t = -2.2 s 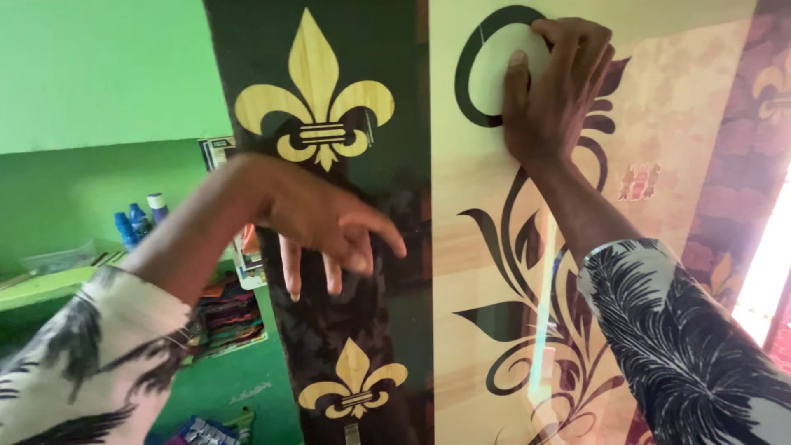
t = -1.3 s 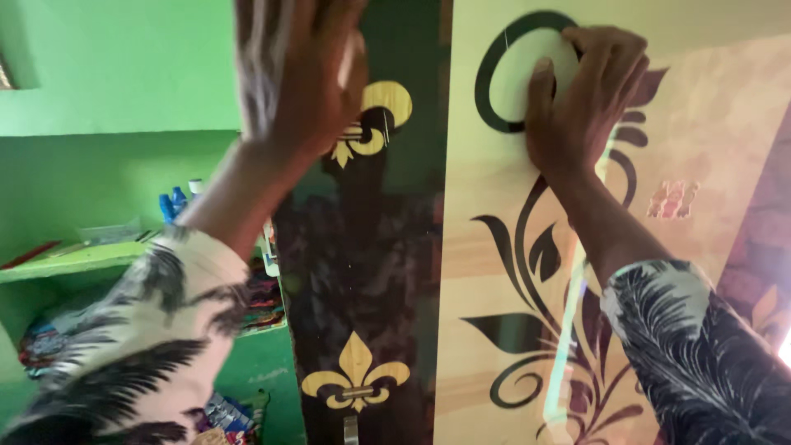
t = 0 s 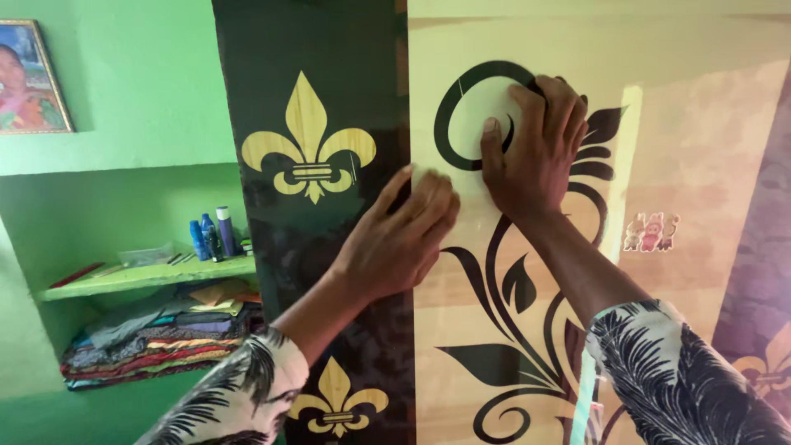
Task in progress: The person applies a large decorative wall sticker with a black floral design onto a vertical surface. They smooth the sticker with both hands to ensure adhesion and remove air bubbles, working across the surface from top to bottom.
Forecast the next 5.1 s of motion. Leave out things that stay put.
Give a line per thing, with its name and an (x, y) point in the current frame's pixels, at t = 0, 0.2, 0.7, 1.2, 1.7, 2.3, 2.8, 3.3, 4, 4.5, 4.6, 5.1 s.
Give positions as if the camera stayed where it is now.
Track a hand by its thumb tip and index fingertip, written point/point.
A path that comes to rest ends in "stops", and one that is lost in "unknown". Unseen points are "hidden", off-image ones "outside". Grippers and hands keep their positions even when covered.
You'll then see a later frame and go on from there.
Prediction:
left hand: (435, 232)/(451, 187) (413, 153)/(424, 128) (398, 101)/(395, 48) (403, 120)/(397, 71) (408, 132)/(403, 83) (406, 139)/(399, 91) (404, 144)/(397, 103) (401, 143)/(396, 104) (407, 134)/(407, 103) (408, 136)/(409, 107) (408, 137)/(409, 108) (404, 139)/(402, 113)
right hand: (491, 123)/(515, 91) (490, 128)/(513, 94) (465, 145)/(475, 99) (462, 161)/(490, 93) (451, 175)/(476, 92) (442, 151)/(462, 70) (440, 167)/(454, 80) (440, 162)/(457, 85) (441, 131)/(458, 66) (446, 139)/(458, 87) (448, 144)/(458, 94) (452, 255)/(443, 213)

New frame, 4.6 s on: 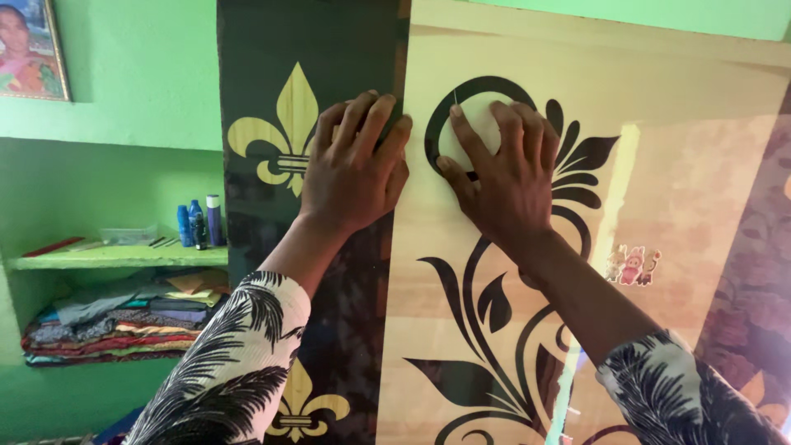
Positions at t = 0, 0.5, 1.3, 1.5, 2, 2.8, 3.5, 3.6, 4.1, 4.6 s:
left hand: (400, 149)/(403, 120) (395, 150)/(396, 124) (395, 157)/(394, 131) (391, 156)/(390, 131) (400, 144)/(390, 87) (460, 91)/(418, 22) (432, 325)/(418, 276) (426, 346)/(414, 299) (430, 317)/(424, 286) (418, 52)/outside
right hand: (440, 160)/(454, 112) (434, 271)/(428, 228) (503, 11)/outside (486, 52)/(515, 1) (504, 164)/(520, 118) (473, 399)/(488, 375) (454, 55)/(479, 21) (434, 54)/outside (417, 147)/(483, 63) (423, 256)/(465, 183)

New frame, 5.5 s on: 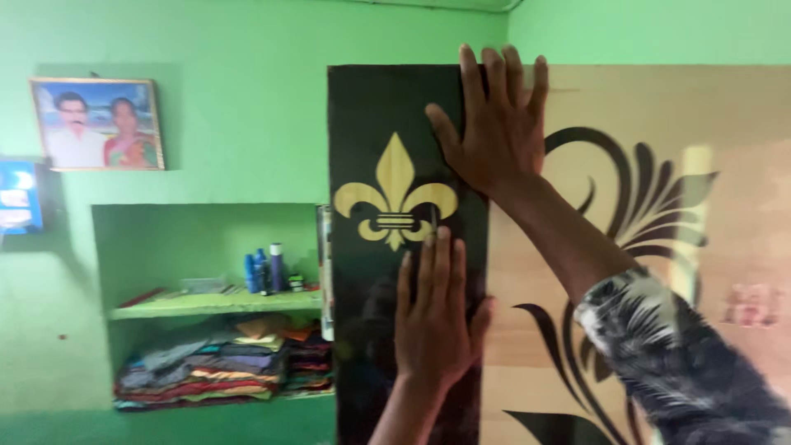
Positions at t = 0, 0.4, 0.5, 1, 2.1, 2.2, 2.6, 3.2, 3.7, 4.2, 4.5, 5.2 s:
left hand: (490, 297)/(452, 241) (480, 304)/(450, 254) (477, 301)/(454, 259) (426, 115)/(399, 67) (413, 260)/(392, 212) (419, 262)/(398, 215) (431, 264)/(414, 219) (400, 91)/(369, 39) (387, 151)/(333, 101) (373, 273)/(331, 234) (375, 338)/(343, 301) (418, 130)/(411, 92)
right hand: (433, 105)/(468, 46) (430, 144)/(461, 81) (437, 174)/(461, 113) (449, 311)/(474, 259) (371, 90)/(401, 36) (369, 65)/(408, 1) (392, 77)/(438, 20) (404, 234)/(428, 179) (399, 258)/(417, 203) (392, 136)/(405, 86) (388, 118)/(396, 73) (380, 248)/(382, 218)

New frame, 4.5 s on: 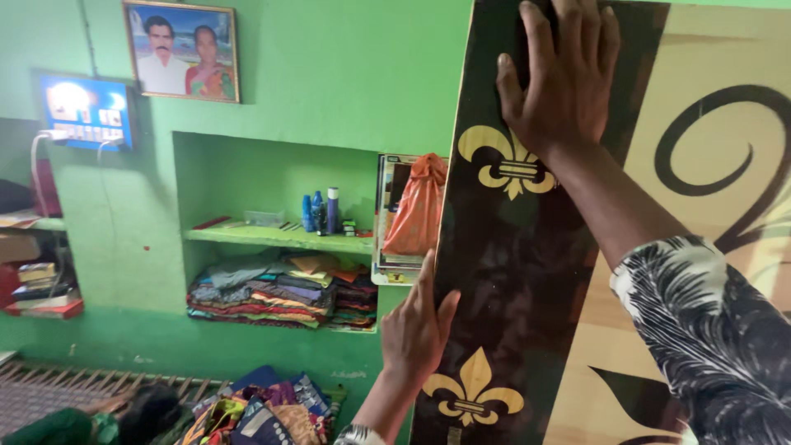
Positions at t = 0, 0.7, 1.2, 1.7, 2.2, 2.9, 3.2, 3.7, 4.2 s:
left hand: (456, 292)/(425, 252) (555, 76)/(558, 29) (511, 132)/(510, 83) (490, 215)/(485, 167) (472, 288)/(463, 247) (617, 66)/(611, 36) (610, 113)/(622, 64) (574, 247)/(570, 198) (562, 294)/(562, 249)
right hand: (511, 61)/(533, 6) (482, 204)/(490, 172) (466, 276)/(470, 255) (548, 91)/(574, 68) (549, 116)/(571, 72) (532, 233)/(541, 220) (525, 283)/(526, 264) (590, 269)/(600, 237) (631, 118)/(660, 86)

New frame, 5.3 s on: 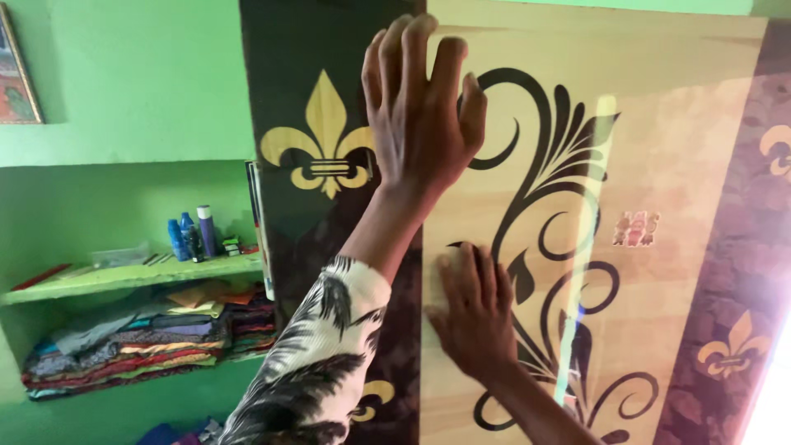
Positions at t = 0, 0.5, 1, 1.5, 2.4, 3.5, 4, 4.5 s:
left hand: (466, 84)/(455, 54) (475, 169)/(468, 125) (481, 236)/(469, 198) (487, 250)/(475, 215) (551, 133)/(552, 91) (536, 299)/(528, 262) (604, 180)/(616, 137) (586, 222)/(581, 184)
right hand: (430, 310)/(445, 258) (466, 377)/(461, 343) (505, 143)/(519, 109) (509, 124)/(521, 92) (505, 298)/(512, 263) (572, 163)/(588, 128) (559, 304)/(563, 268) (585, 327)/(592, 291)

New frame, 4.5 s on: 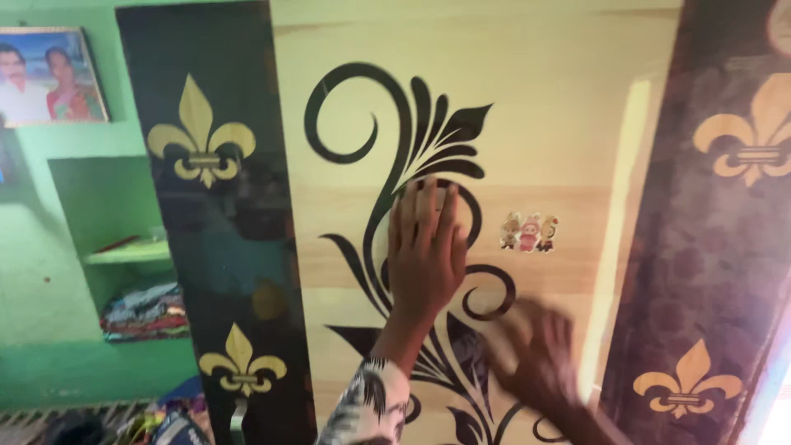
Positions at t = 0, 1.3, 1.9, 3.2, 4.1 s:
left hand: (459, 227)/(451, 187) (518, 204)/(523, 157) (493, 274)/(494, 229) (580, 259)/(567, 214) (719, 161)/(734, 105)
right hand: (486, 341)/(493, 303) (516, 354)/(529, 322) (566, 160)/(606, 118) (606, 305)/(609, 270) (652, 296)/(672, 257)

